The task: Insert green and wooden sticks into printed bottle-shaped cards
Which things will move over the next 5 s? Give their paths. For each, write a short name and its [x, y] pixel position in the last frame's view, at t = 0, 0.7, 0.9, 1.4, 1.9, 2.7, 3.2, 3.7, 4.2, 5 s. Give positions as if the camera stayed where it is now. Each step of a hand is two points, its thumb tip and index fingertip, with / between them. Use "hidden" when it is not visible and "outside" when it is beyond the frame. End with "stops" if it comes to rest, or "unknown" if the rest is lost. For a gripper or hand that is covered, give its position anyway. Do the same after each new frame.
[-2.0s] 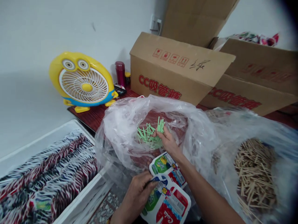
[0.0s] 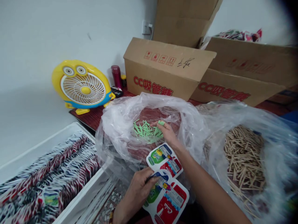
bottle-shaped printed card pouch: [165, 198] [166, 198] [165, 199] [173, 203] [189, 207] [199, 183] [200, 178] [217, 189] [225, 191] [227, 206]
bunch of green sticks: [161, 124] [170, 125] [177, 135] [193, 144] [202, 163] [191, 168] hidden hidden hidden hidden
left hand: [159, 178]/[156, 187] [159, 175]/[158, 182] [158, 177]/[157, 184] [166, 176]/[162, 182] [182, 174]/[178, 180] [188, 160]/[187, 164] [195, 161]/[192, 164] [213, 177]/[208, 174] [224, 186]/[214, 176] [234, 202]/[231, 208]
right hand: [157, 124]/[153, 126] [169, 121]/[166, 123] [175, 132]/[171, 135] [194, 141]/[191, 140] [205, 160]/[199, 156] [211, 173]/[198, 157] [219, 173]/[209, 161] [224, 174]/[215, 166] [232, 180]/[228, 181] [235, 197]/[232, 201]

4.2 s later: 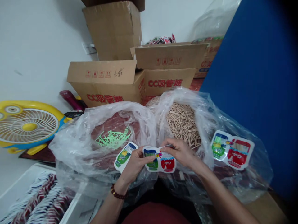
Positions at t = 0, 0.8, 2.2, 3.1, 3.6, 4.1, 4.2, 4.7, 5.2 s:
bottle-shaped printed card pouch: [159, 160] [164, 170] [163, 176] [164, 178] [164, 172] [165, 170] [165, 170] [170, 172] [170, 170]
bunch of wooden sticks: hidden hidden [186, 143] [186, 144] [185, 143] [172, 153] [175, 150] [187, 146] [182, 148]
left hand: [156, 157]/[155, 153] [166, 165]/[166, 170] [168, 171]/[165, 173] [169, 169]/[168, 172] [170, 164]/[168, 165] [171, 162]/[169, 166] [171, 163]/[169, 166] [173, 165]/[171, 167] [173, 162]/[174, 160]
right hand: [162, 149]/[162, 152] [167, 160]/[170, 165] [185, 142]/[183, 140] [186, 143]/[184, 143] [187, 142]/[184, 142] [172, 157]/[172, 160] [175, 153]/[175, 156] [186, 142]/[184, 142] [180, 147]/[178, 146]

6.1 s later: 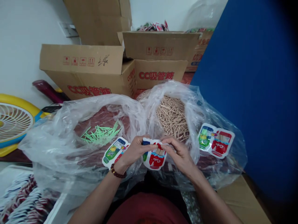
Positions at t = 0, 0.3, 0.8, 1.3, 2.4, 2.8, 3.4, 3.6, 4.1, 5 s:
bottle-shaped printed card pouch: [155, 154] [153, 150] [152, 151] [157, 152] [162, 156] [162, 151] [221, 134] [214, 142] [215, 146] hidden
left hand: [157, 147]/[152, 149] [156, 142]/[148, 147] [153, 140]/[151, 136] [159, 142]/[154, 141] [161, 138]/[157, 146] [160, 136]/[157, 140] [165, 145]/[165, 141] [157, 147]/[158, 144] [91, 150]/[94, 147] [112, 155]/[110, 148]
right hand: [164, 146]/[161, 145] [169, 139]/[166, 139] [158, 148]/[156, 140] [161, 150]/[158, 141] [166, 144]/[165, 144] [163, 146]/[162, 140] [228, 134]/[228, 130] [218, 137]/[220, 137] [175, 139]/[173, 136] [94, 134]/[100, 131]

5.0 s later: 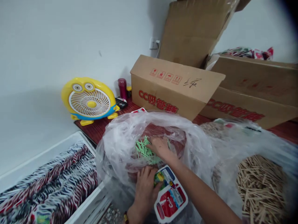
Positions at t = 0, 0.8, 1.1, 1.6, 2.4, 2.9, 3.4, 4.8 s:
bottle-shaped printed card pouch: [168, 193] [168, 193] [168, 193] [166, 188] [164, 193] [163, 192] [162, 192] [171, 194]
bunch of green sticks: hidden [146, 141] [150, 141] [157, 137] [149, 143] [156, 139] [163, 138] [191, 164]
left hand: [160, 182]/[159, 172] [158, 176]/[159, 171] [158, 177]/[160, 168] [157, 175]/[158, 173] [156, 173]/[158, 174] [155, 172]/[157, 175] [157, 174]/[157, 176] [167, 170]/[162, 173]
right hand: [147, 145]/[152, 143] [148, 144]/[148, 148] [150, 143]/[151, 146] [155, 140]/[153, 141] [148, 144]/[145, 146] [154, 136]/[151, 139] [161, 135]/[160, 134] [187, 160]/[184, 161]

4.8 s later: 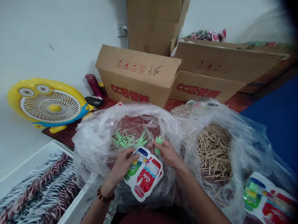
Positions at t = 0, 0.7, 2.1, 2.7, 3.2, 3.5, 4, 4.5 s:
bottle-shaped printed card pouch: [143, 173] [148, 179] [154, 181] [158, 181] [161, 177] [161, 171] [162, 164] [168, 161]
bunch of green sticks: [159, 145] [153, 154] [168, 146] [170, 147] [164, 149] [157, 160] hidden hidden
left hand: [139, 155]/[137, 159] [146, 160]/[142, 167] [149, 162]/[141, 171] [151, 164]/[146, 173] [153, 160]/[152, 165] [154, 158]/[153, 161] [157, 154]/[158, 158] [165, 157]/[164, 156]
right hand: [155, 143]/[154, 144] [153, 157]/[152, 161] [170, 141]/[164, 144] [172, 142]/[168, 145] [163, 149]/[160, 146] [164, 147]/[156, 142] [167, 156]/[162, 146] [170, 151]/[167, 153]

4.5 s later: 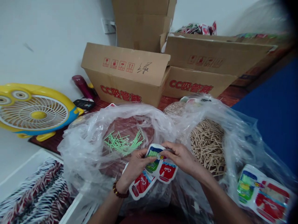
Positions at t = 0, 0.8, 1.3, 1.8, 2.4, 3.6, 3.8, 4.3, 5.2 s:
bottle-shaped printed card pouch: [161, 163] [162, 161] [163, 163] [164, 158] [168, 167] [172, 180] [170, 179] [167, 176] [168, 177]
bunch of wooden sticks: hidden hidden hidden hidden hidden hidden hidden [201, 132] [208, 161]
left hand: [157, 159]/[157, 157] [159, 160]/[159, 156] [155, 154]/[157, 157] [157, 151]/[162, 150] [171, 156]/[165, 155] [179, 173]/[171, 178] [176, 171]/[170, 176] [172, 168]/[167, 172] [176, 170]/[172, 173]
right hand: [162, 152]/[160, 154] [162, 148]/[162, 152] [161, 146]/[163, 151] [166, 149]/[166, 152] [175, 155]/[175, 157] [196, 131]/[197, 131] [197, 130]/[196, 130] [202, 130]/[198, 134] [206, 160]/[203, 155]

